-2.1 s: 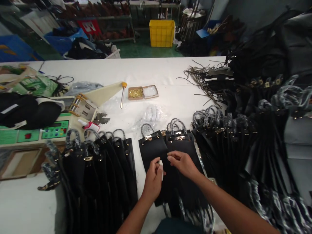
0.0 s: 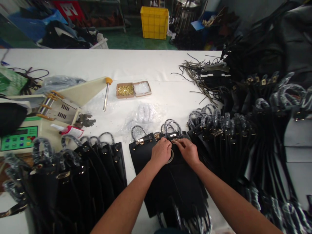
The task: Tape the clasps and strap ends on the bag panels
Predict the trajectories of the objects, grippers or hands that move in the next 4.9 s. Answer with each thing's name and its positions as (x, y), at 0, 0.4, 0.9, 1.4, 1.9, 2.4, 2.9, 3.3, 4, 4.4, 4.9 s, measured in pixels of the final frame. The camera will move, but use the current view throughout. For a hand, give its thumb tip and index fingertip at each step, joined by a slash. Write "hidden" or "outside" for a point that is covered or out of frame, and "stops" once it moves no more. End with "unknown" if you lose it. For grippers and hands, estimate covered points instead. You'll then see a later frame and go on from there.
roll of clear tape: (168, 155) (165, 161) (167, 164) (168, 167) (168, 164) (172, 170) (171, 170) (170, 171) (170, 170) (157, 160) (149, 177)
black bag panel with gold clasp: (179, 175) (175, 180) (166, 183) (165, 186) (165, 186) (165, 186) (165, 186) (165, 186) (165, 186) (162, 184) (154, 195)
black bag panel with gold clasp: hidden hidden (183, 171) (183, 171) (183, 171) (183, 171) (183, 171) (183, 171) (183, 171) (182, 171) (179, 179)
left hand: (170, 145)/(171, 148) (165, 152)/(166, 155) (158, 162)/(160, 163) (169, 166)/(171, 157) (170, 164)/(174, 161) (171, 157)/(170, 159) unknown
right hand: (177, 142)/(177, 142) (172, 150)/(170, 151) (156, 156)/(155, 155) (173, 166)/(170, 163) (173, 162)/(172, 164) (175, 150)/(176, 152) (177, 137)/(175, 138) (177, 135)/(174, 137) (176, 136)/(175, 134) (175, 137)/(172, 137) (168, 151)/(165, 151)

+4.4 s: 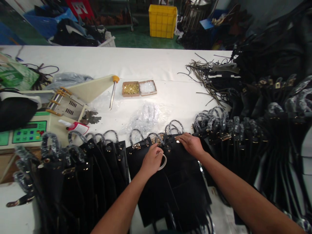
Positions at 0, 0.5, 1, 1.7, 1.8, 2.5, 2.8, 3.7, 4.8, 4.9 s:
roll of clear tape: (161, 161) (153, 180) (146, 191) (169, 170) (169, 169) hidden hidden hidden (161, 164) (155, 171)
black bag panel with gold clasp: (163, 185) (155, 197) hidden hidden hidden hidden hidden hidden hidden hidden
black bag panel with gold clasp: (185, 174) (182, 183) (158, 191) (165, 191) (165, 191) (165, 191) (165, 191) (165, 191) hidden hidden
left hand: (161, 152)/(164, 154) (155, 171)/(156, 175) (145, 176)/(147, 175) (171, 173)/(168, 157) (171, 173)/(168, 158) (174, 155)/(176, 158) (180, 150)/(181, 150) (173, 145)/(174, 149) (166, 149)/(164, 153) unknown
right hand: (179, 139)/(176, 139) (172, 154)/(169, 153) (147, 157)/(144, 157) (173, 168)/(172, 169) (173, 168)/(173, 169) (179, 145)/(180, 148) (177, 140)/(178, 142) (176, 139)/(178, 143) (188, 151)/(184, 152) (188, 150)/(184, 152)

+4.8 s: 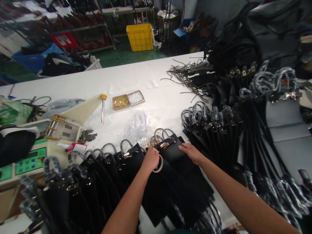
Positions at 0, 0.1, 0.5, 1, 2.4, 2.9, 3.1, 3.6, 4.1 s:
roll of clear tape: (157, 163) (153, 170) (131, 206) (133, 210) hidden hidden hidden outside outside
black bag panel with gold clasp: (184, 170) (183, 170) (179, 180) (166, 182) outside outside outside outside hidden
right hand: (179, 146)/(177, 148) (179, 146)/(178, 148) (167, 152)/(168, 155) (154, 163)/(154, 165) outside outside outside outside outside

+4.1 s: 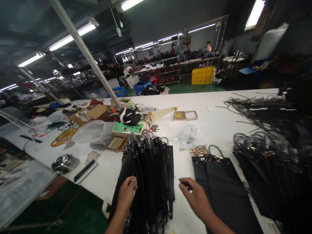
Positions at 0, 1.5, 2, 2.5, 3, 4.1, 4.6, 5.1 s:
roll of clear tape: (134, 190) hidden (210, 171) (212, 171) (212, 171) (213, 169) (208, 166) (211, 165)
right hand: (180, 183)/(178, 182) (221, 161)/(223, 165) (222, 152)/(222, 156) (222, 153)/(221, 156) (221, 152)/(220, 155) (220, 151)/(219, 153) (224, 152)/(225, 152) (213, 164)/(212, 166)

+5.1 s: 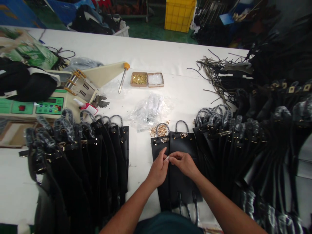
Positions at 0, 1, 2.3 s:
roll of clear tape: (167, 159) (163, 170) (152, 172)
left hand: (168, 159)/(167, 148) (163, 160)/(162, 161) (154, 158)/(153, 160)
right hand: (170, 158)/(169, 158) (166, 141)/(165, 143) (178, 148)/(182, 140)

